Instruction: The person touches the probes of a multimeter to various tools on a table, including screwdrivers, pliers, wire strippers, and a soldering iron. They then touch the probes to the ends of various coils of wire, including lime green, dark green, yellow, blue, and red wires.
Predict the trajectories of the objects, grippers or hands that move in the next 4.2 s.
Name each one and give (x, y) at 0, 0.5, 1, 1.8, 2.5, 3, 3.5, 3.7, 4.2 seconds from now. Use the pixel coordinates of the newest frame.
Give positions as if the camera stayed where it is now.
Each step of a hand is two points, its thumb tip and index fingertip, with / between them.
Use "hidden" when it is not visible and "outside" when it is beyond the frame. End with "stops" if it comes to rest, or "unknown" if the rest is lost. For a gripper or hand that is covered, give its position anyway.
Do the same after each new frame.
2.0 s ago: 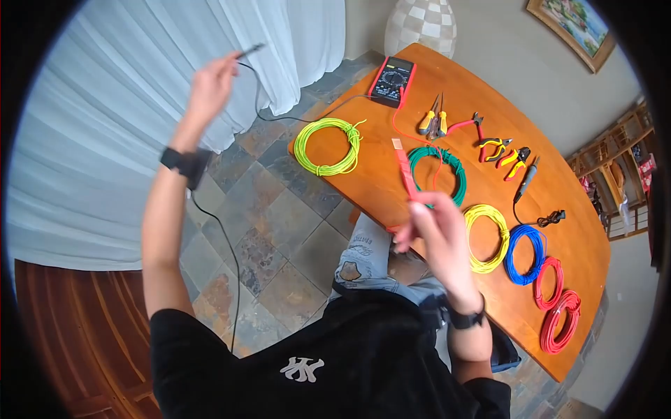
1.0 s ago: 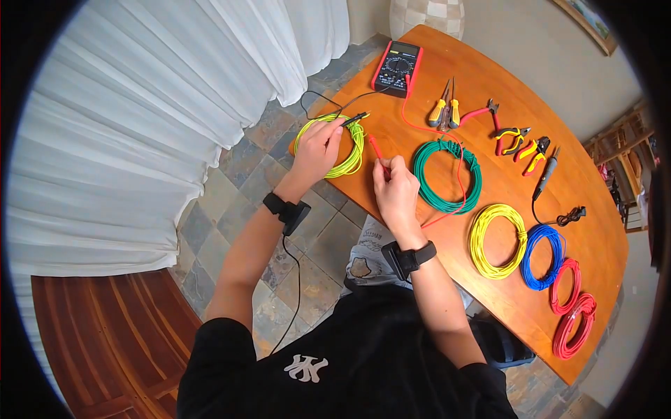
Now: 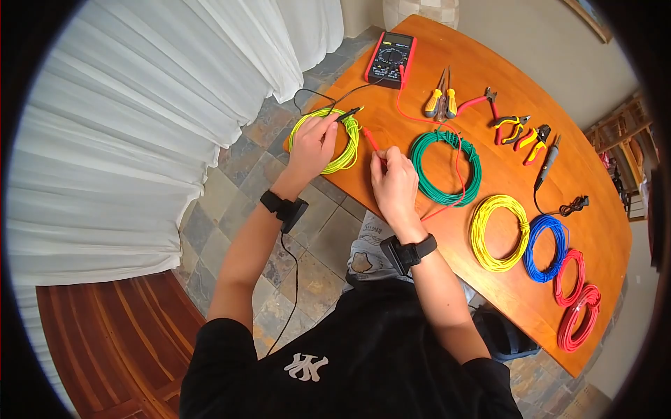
black test probe: (345, 115) (347, 117) (380, 118) (365, 108) (347, 119) (428, 136) (445, 140) stops
red test probe: (372, 144) (373, 144) (599, 181) (474, 228) (381, 225) (481, 184) (474, 175) stops
left hand: (334, 126)/(336, 116) (336, 127)/(338, 117) (358, 134)/(361, 121) (348, 125)/(350, 111) (331, 136)/(332, 124) (412, 147)/(416, 134) (435, 148)/(436, 136) stops
right hand: (377, 157)/(383, 160) (377, 157)/(383, 160) (582, 197)/(589, 191) (480, 243)/(468, 241) (395, 248)/(401, 243) (469, 209)/(480, 192) (472, 197)/(479, 181) stops

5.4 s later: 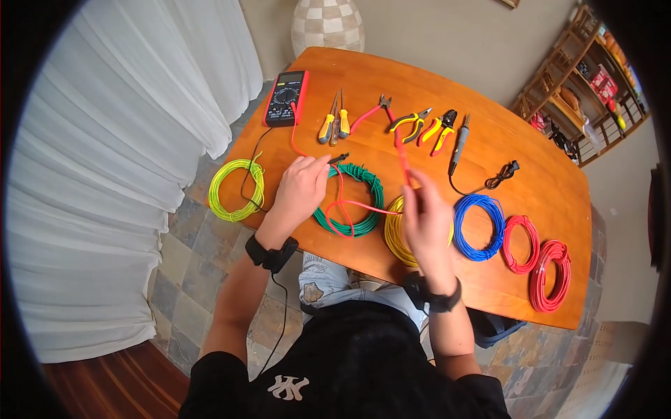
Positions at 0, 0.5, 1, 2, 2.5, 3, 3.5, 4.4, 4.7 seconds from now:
black test probe: (335, 159) (267, 138) (381, 213) (381, 215) (370, 208) (344, 196) (385, 206) (382, 214) (382, 213)
red test probe: (404, 162) (508, 68) (466, 209) (456, 226) (456, 233) (479, 198) (452, 234) (447, 233) (447, 232)
left hand: (326, 168)/(327, 158) (263, 165)/(266, 147) (365, 229)/(368, 215) (367, 229)/(369, 217) (356, 224)/(358, 210) (332, 216)/(332, 200) (371, 219)/(374, 206) (368, 226)/(370, 214) (367, 226)/(369, 215)
right hand: (404, 190)/(411, 174) (511, 88)/(496, 84) (477, 227)/(478, 222) (470, 241)/(475, 236) (452, 256)/(445, 250) (465, 237)/(459, 223) (454, 254)/(456, 249) stops

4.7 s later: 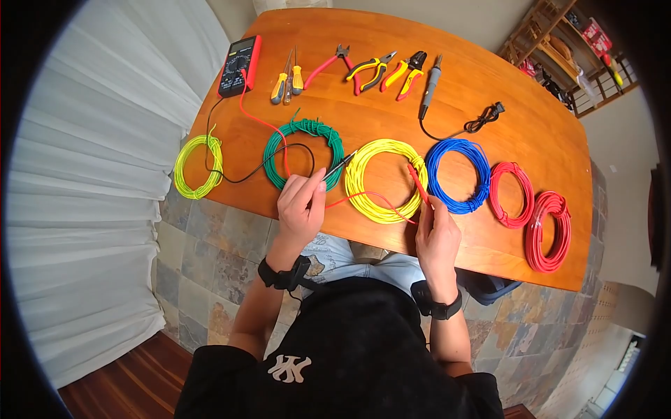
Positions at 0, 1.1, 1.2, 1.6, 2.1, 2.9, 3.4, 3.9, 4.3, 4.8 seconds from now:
black test probe: (337, 168) (287, 153) (242, 141) (234, 130) (432, 196) (465, 200) stops
red test probe: (418, 183) (440, 153) (483, 109) (569, 83) (493, 211) (490, 208) (489, 207) (490, 209) (488, 209) (499, 221)
left hand: (322, 184)/(323, 171) (272, 176)/(273, 159) (229, 170)/(230, 151) (220, 164)/(215, 138) (413, 205)/(420, 192) (449, 213)/(458, 201) (448, 213)/(457, 200) (449, 213)/(458, 199) (447, 213)/(456, 200) (440, 208)/(450, 195)
right hand: (426, 207)/(431, 198) (455, 185)/(449, 175) (497, 150)/(485, 139) (561, 119)/(553, 108) (481, 227)/(491, 212) (480, 233)/(492, 216) (480, 231)/(491, 215) (480, 231)/(493, 215) (479, 232)/(491, 215) (485, 240)/(496, 224)

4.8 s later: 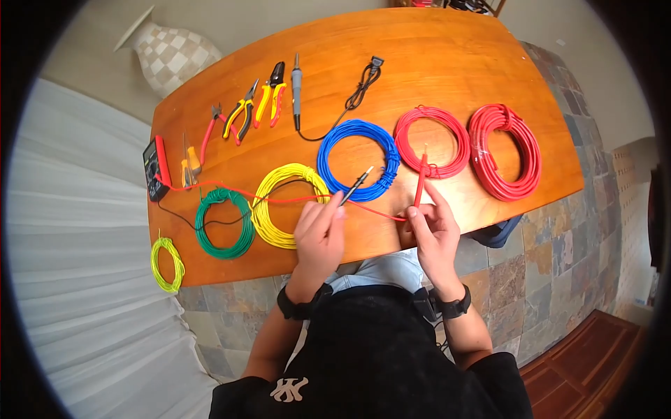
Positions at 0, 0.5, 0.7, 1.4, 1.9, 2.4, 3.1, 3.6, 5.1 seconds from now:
red and black multimeter: (156, 169) (156, 169) (156, 169) (147, 162) outside outside (428, 43) stops
black test probe: (354, 188) (161, 250) (184, 280) (194, 286) (184, 314) (131, 253) (272, 145) (413, 115) (415, 109)
red test probe: (420, 181) (288, 63) (119, 132) hidden hidden hidden (440, 24) (495, 184) hidden
left hand: (338, 210)/(340, 193) (166, 279)/(160, 258) (188, 302)/(183, 284) (198, 304)/(196, 289) (183, 333)/(176, 312) (136, 281)/(127, 245) (240, 176)/(252, 148) (395, 122)/(399, 109) (405, 110)/(406, 103)
right hand: (412, 210)/(420, 186) (259, 122)/(247, 118) (125, 149)/(137, 142) (142, 178)/(154, 161) unknown

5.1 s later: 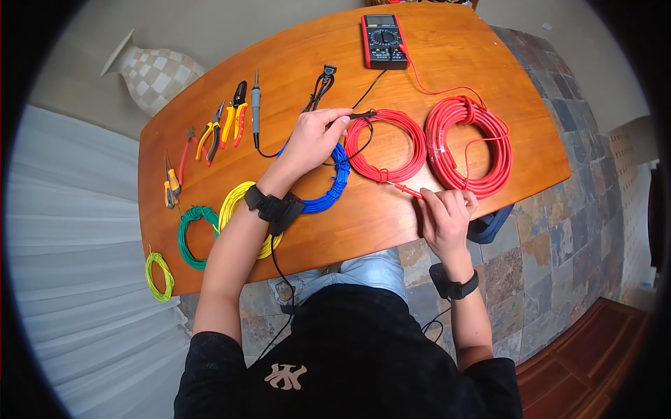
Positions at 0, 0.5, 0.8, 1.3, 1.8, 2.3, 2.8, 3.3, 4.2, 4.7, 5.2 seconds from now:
black test probe: (359, 115) (359, 116) (359, 115) (358, 116) (358, 116) (396, 143) (439, 176) (439, 175) (439, 173) (437, 173) hidden
red test probe: hidden (410, 195) (409, 193) (462, 172) (512, 151) (553, 134) (506, 137) stops
left hand: (346, 118)/(350, 111) (345, 119)/(350, 111) (345, 119)/(349, 111) (346, 119)/(350, 111) (345, 119)/(350, 110) (375, 153)/(384, 139) (424, 187)/(433, 171) unknown

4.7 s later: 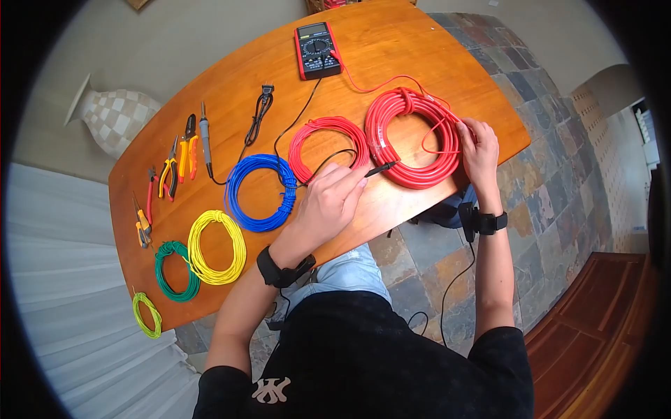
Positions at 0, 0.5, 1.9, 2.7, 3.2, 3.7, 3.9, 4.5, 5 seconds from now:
red and black multimeter: (318, 50) (318, 50) outside (119, 236) stops
black test probe: (377, 170) hidden (150, 298) outside (137, 402) (102, 385) (90, 391) (103, 334) (125, 306)
red test probe: (452, 116) (451, 116) hidden (99, 231) (104, 211) (35, 295) (68, 337) (147, 312) (145, 303)
right hand: (460, 125)/(462, 122) (459, 125)/(460, 123) outside (109, 244)/(113, 235) (94, 215)/(97, 211) (51, 304)/(49, 291) (84, 346)/(82, 336) (157, 322)/(150, 311) (157, 311)/(149, 302)

